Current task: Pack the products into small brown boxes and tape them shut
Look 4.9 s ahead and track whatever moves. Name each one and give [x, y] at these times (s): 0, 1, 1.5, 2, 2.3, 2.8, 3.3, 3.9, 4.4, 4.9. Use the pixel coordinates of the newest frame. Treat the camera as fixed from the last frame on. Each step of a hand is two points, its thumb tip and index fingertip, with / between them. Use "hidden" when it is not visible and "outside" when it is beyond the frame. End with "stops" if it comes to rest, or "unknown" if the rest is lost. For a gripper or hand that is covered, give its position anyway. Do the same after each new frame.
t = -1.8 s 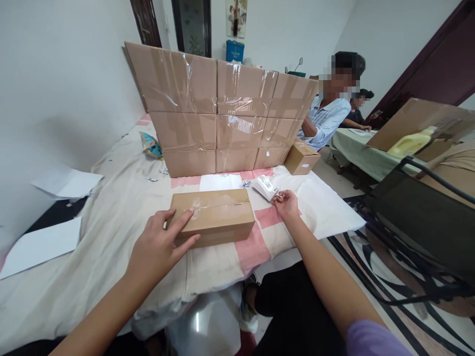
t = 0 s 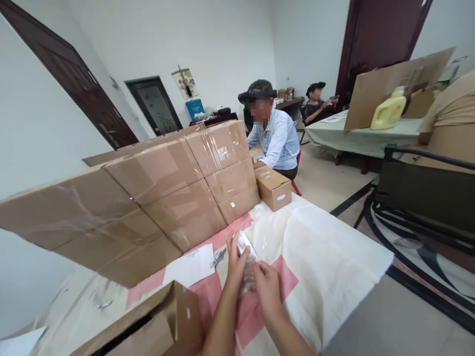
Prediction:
left hand: [246, 246]/[241, 233] [247, 247]/[235, 231] [251, 249]/[243, 233] [252, 253]/[242, 233] [252, 255]/[246, 235] [255, 257]/[247, 236] [257, 261]/[245, 234] [257, 262]/[246, 234] [263, 265]/[245, 234] outside/[238, 330]

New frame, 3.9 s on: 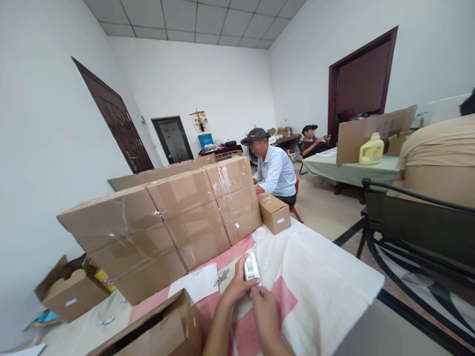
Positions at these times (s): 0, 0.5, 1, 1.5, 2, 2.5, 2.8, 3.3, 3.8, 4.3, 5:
small brown cardboard box: [160, 328] [160, 328] [160, 328] [160, 328] outside outside outside outside stops
left hand: [258, 280]/[248, 254] [264, 282]/[248, 253] outside/[243, 320] outside outside outside outside outside outside outside outside
right hand: [253, 286]/[252, 299] [252, 290]/[254, 304] [218, 319]/[223, 304] outside [166, 329]/[180, 327] [174, 320]/[186, 324] [161, 317]/[174, 322] [150, 346]/[154, 355] [153, 353]/outside outside outside/[178, 304]

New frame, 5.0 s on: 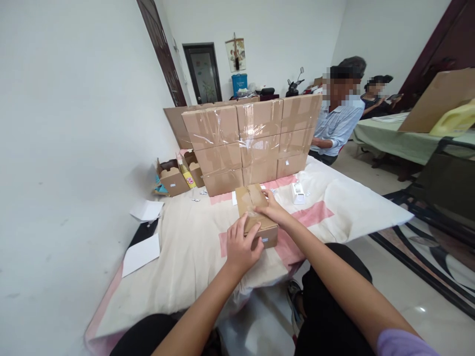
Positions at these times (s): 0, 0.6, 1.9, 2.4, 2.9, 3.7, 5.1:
small brown cardboard box: [255, 213] [251, 221] [240, 222] [240, 223] [240, 226] [239, 217] [238, 215]
left hand: [258, 237]/[260, 224] [255, 249]/[247, 240] unknown
right hand: [256, 209]/[260, 193] [253, 228]/[242, 216] [218, 241]/[220, 237] [256, 221]/[257, 201] [262, 221]/[258, 199] [257, 224]/[257, 199] [259, 233]/[256, 200]

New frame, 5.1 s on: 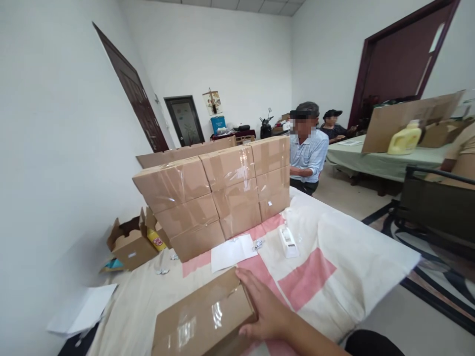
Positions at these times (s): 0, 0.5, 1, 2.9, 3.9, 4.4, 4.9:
folded white paper sheet: [83, 309] [83, 309] [83, 309] [58, 299] outside [104, 324] outside
right hand: [242, 348]/[236, 273] [242, 346]/[236, 271] [248, 308]/[246, 280] [55, 331]/[86, 289] outside [111, 333]/[121, 304] outside

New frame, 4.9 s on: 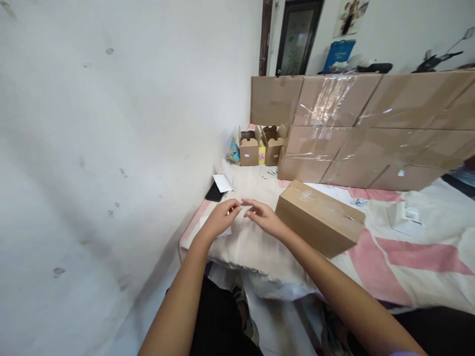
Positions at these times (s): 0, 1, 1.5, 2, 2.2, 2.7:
right hand: [246, 213]/[239, 202] [342, 276]/[348, 282] [372, 257]/[369, 254] [365, 248]/[356, 245] [366, 245]/[361, 242] [372, 245]/[367, 239]

